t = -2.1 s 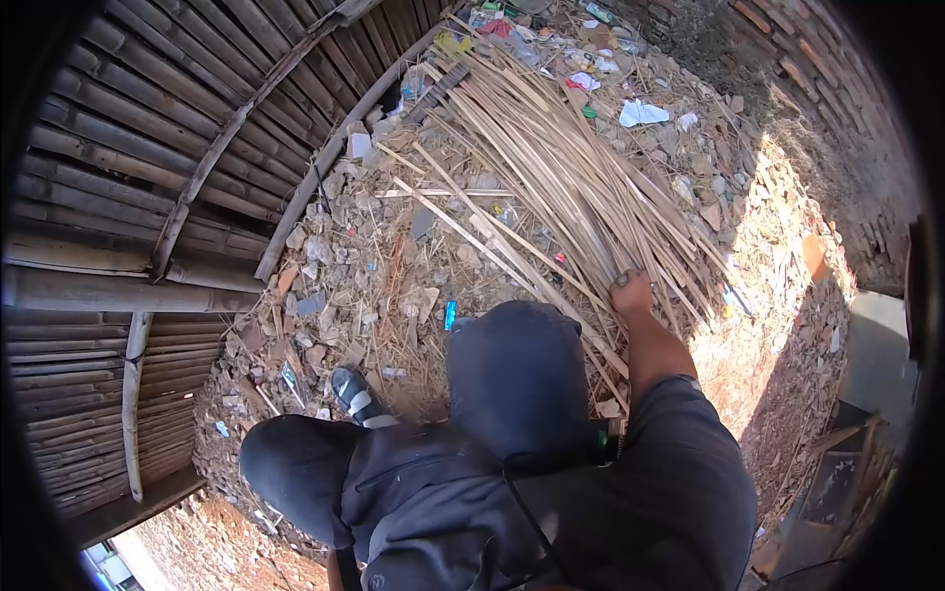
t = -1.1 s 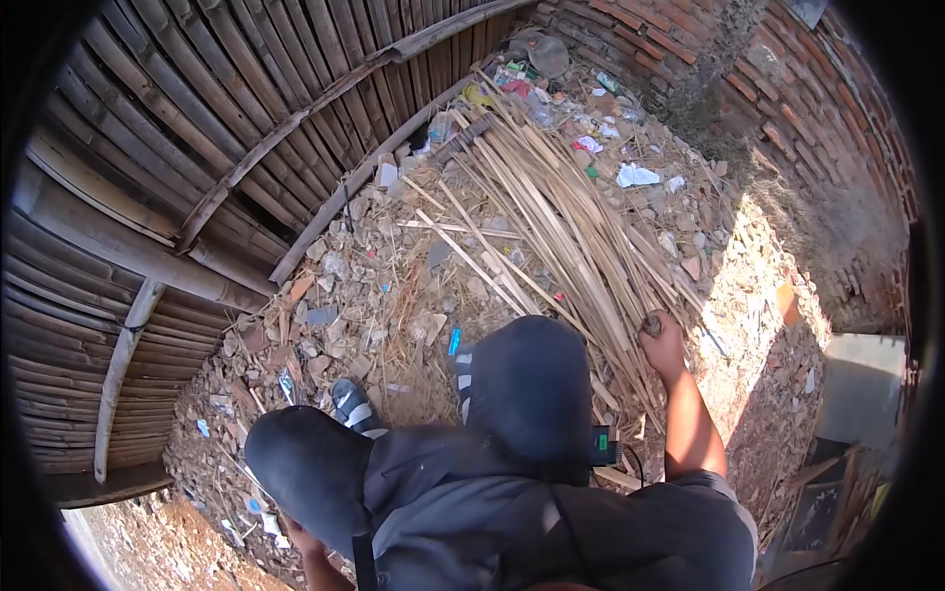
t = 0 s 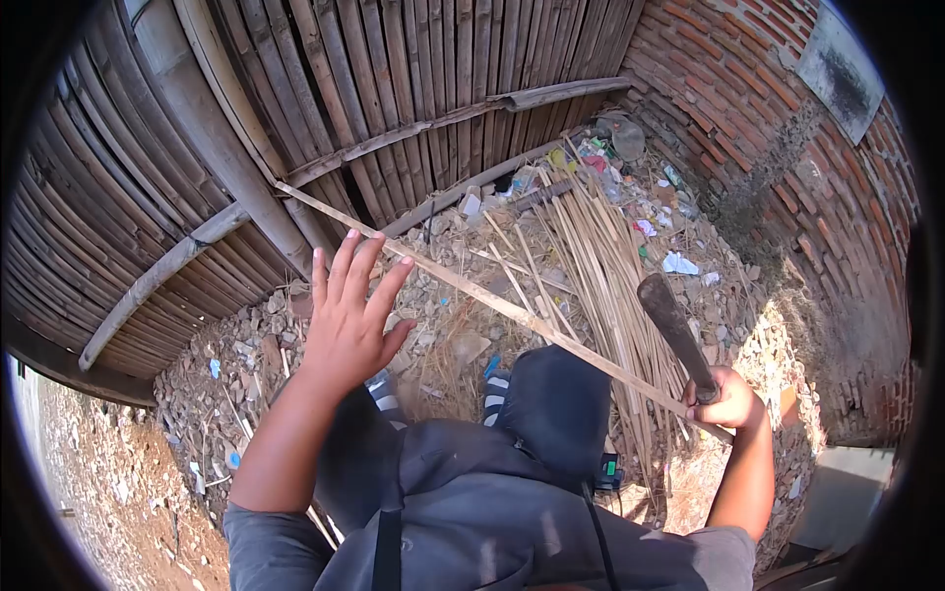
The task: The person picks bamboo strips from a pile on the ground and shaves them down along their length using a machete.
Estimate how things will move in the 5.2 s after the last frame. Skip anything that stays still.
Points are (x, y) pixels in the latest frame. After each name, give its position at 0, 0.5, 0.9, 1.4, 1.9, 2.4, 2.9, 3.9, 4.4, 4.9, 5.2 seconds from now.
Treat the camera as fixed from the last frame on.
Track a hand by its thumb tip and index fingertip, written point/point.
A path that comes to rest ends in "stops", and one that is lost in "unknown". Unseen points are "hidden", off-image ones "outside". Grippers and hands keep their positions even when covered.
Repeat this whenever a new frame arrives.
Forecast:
machete: (678, 334) (717, 268) (519, 220) (380, 295) (382, 303) (390, 291) (371, 325) (363, 338) (365, 310) (380, 293) (381, 295)
long bamboo strip: (505, 307) (461, 365) (370, 350) (353, 367) (358, 366) (363, 374) (360, 366) (365, 372) (358, 368) stops
left hand: (404, 323)/(405, 260) (360, 365)/(355, 347) (316, 455)/(308, 469) (309, 463)/(306, 482) (309, 460)/(303, 478) (308, 461)/(300, 477) (306, 456)/(298, 475) (304, 461)/(297, 479) (309, 461)/(301, 483) stops
right hand: (690, 417)/(689, 402) (717, 347)/(723, 340) (574, 291)/(588, 284) (452, 320)/(447, 301) (452, 331)/(446, 310) (459, 322)/(455, 304) (445, 334)/(446, 316) (445, 333)/(438, 312) (442, 330)/(441, 308) (451, 316)/(449, 298) (453, 322)/(451, 297)

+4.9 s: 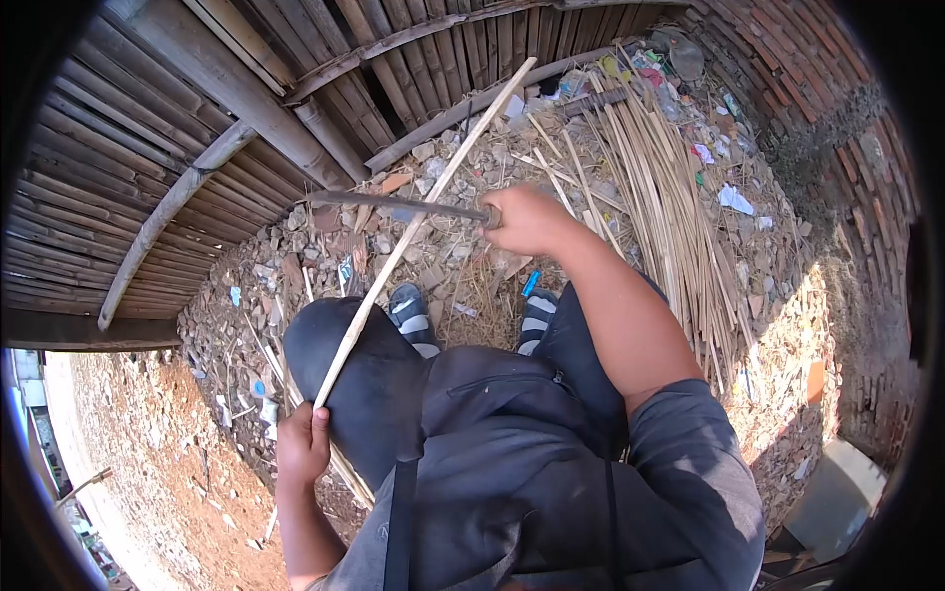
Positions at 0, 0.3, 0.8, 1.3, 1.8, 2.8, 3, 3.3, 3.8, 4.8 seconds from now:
machete: (405, 204) (406, 207) (419, 193) (419, 198) (420, 188) (394, 201) (409, 205) (413, 194) (394, 236) (399, 189)
long bamboo strip: (375, 293) (378, 294) (381, 294) (381, 289) (378, 291) (368, 277) (377, 280) (376, 269) (370, 279) (367, 275)
right hand: (491, 233)/(489, 210) (493, 240)/(492, 210) (498, 232)/(497, 207) (492, 241)/(499, 214) (492, 233)/(498, 206) (476, 237)/(477, 219) (489, 236)/(492, 216) (498, 229)/(500, 209) (485, 256)/(485, 233) (478, 244)/(475, 213)

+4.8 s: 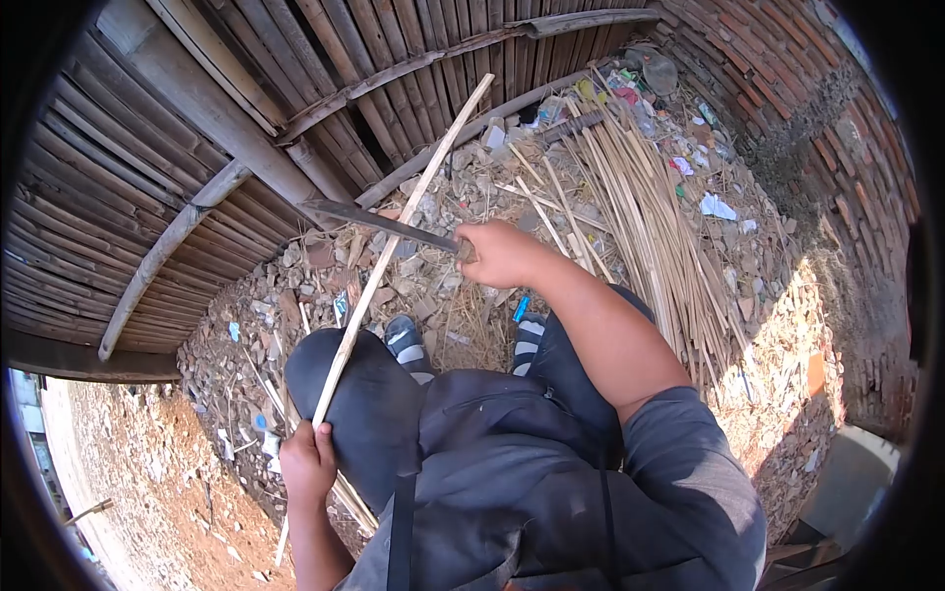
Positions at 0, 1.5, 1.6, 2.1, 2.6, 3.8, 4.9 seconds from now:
machete: (388, 225) (399, 209) (392, 218) (407, 199) (409, 193) (389, 227) (381, 230)
right hand: (464, 272)/(460, 244) (465, 244)/(471, 227) (468, 253)/(472, 234) (470, 246)/(472, 221) (472, 240)/(477, 218) (469, 256)/(467, 236) (463, 254)/(460, 231)

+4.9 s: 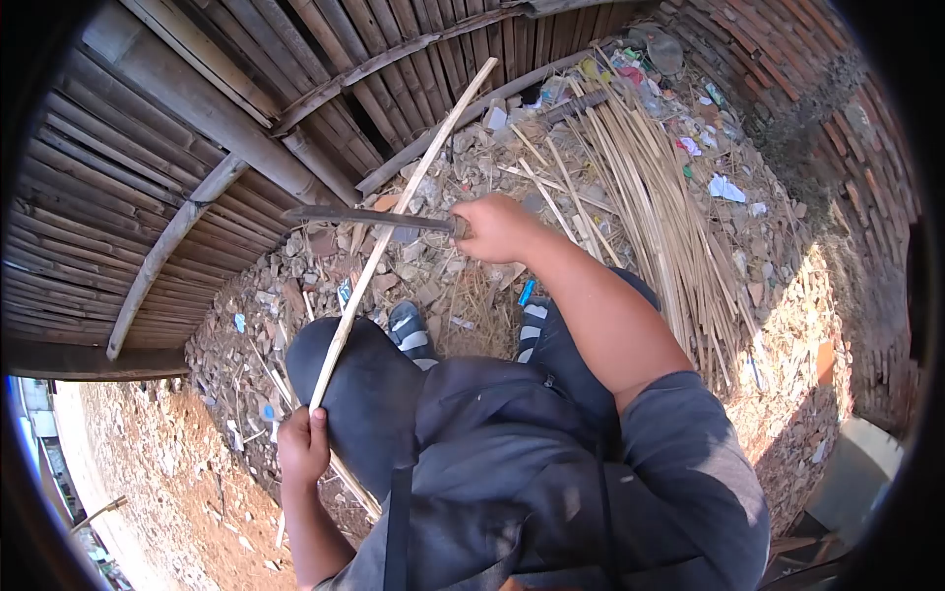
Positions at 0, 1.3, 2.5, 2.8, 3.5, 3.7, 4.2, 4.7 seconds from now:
machete: (376, 217) (389, 205) (396, 194) (387, 207) (375, 229) (378, 232) (382, 225) (381, 223)

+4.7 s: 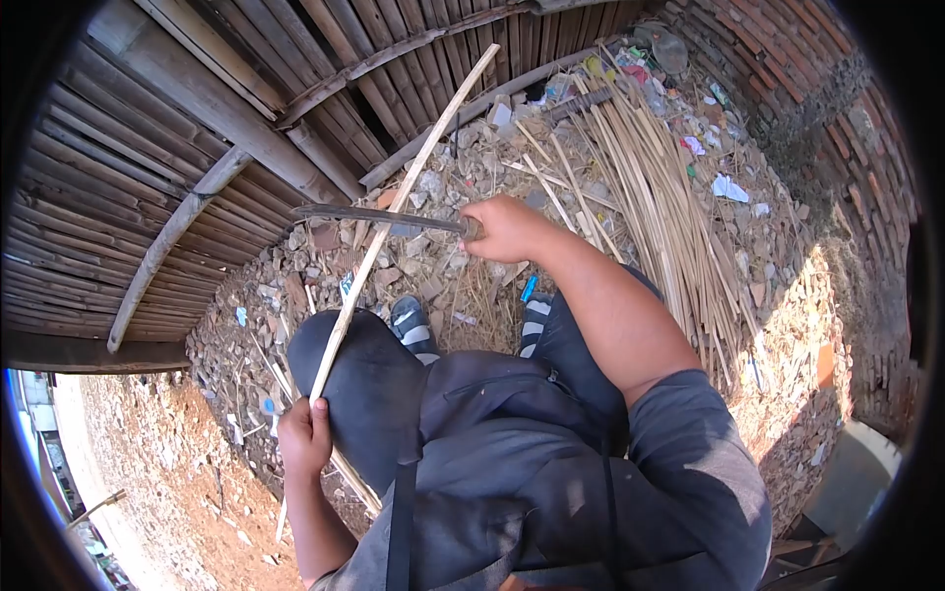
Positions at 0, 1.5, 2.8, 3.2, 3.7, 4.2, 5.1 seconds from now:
machete: (385, 216) (379, 224) (381, 224) (392, 195) (393, 202) (383, 206) (388, 198)

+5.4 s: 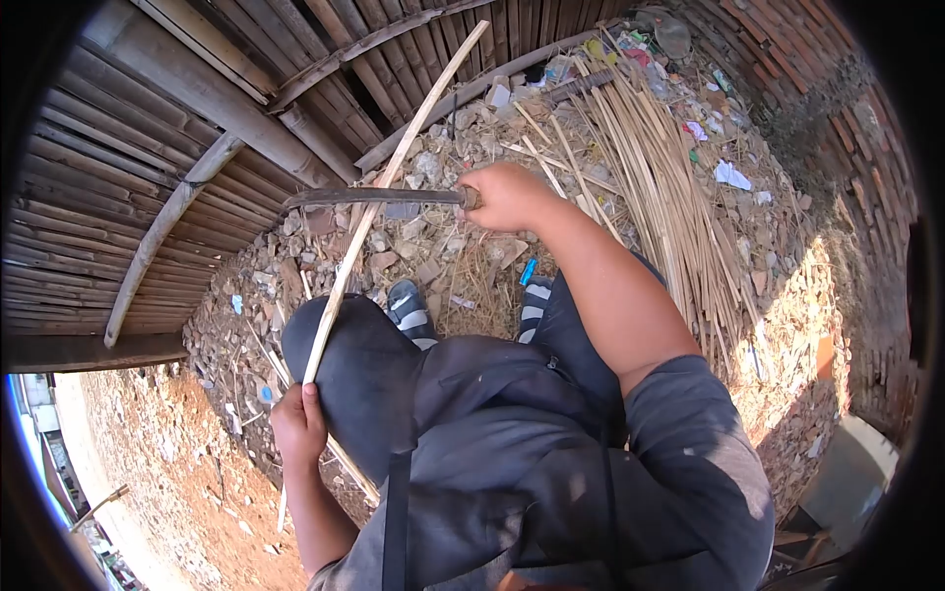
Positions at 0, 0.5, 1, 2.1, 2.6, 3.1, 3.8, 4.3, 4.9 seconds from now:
machete: (381, 195) (372, 211) (396, 163) (398, 162) (398, 160) (397, 159) (396, 160) (404, 155) (408, 129)
right hand: (467, 217)/(469, 196) (461, 233)/(459, 210) (466, 216)/(469, 191) (476, 206)/(481, 186) (474, 207)/(480, 187) (465, 213)/(474, 184) (474, 204)/(476, 182) (477, 200)/(478, 174) (472, 190)/(477, 164)

